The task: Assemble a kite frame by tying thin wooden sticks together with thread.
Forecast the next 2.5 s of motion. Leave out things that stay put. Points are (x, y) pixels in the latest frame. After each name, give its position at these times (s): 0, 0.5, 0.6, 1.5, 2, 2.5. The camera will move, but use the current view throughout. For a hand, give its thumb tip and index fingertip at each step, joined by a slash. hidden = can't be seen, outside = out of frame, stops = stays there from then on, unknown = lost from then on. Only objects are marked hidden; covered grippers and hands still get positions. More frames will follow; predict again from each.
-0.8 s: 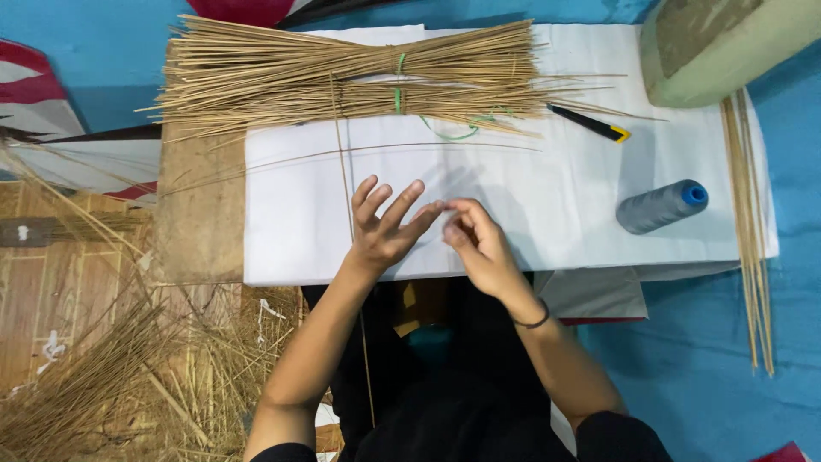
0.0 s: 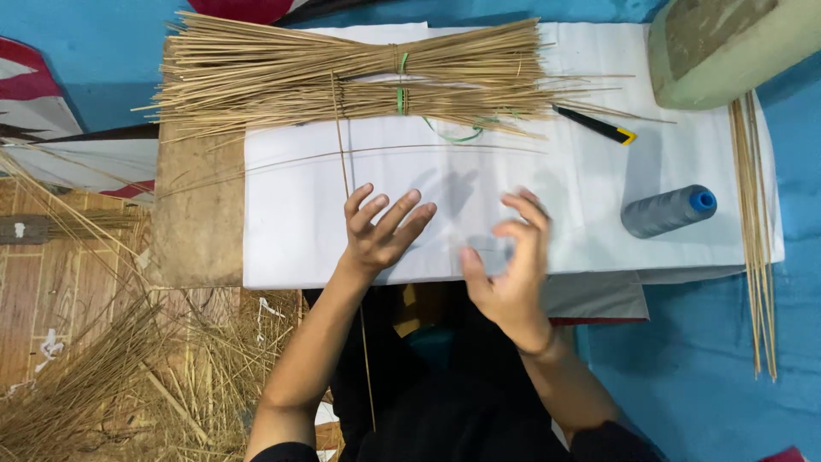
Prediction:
thin grey thread: (464, 221) (439, 223) (438, 229) (441, 232) (436, 206) (468, 204)
left hand: (429, 203)/(430, 214) (430, 202)/(434, 215) (426, 196)/(427, 208) (439, 213)/(442, 209) (421, 193)/(422, 187) (434, 193)/(435, 187)
right hand: (464, 242)/(492, 228) (443, 227)/(436, 231) (446, 229)/(438, 232) (438, 247)/(450, 257) (442, 212)/(437, 213) (492, 218)/(509, 228)

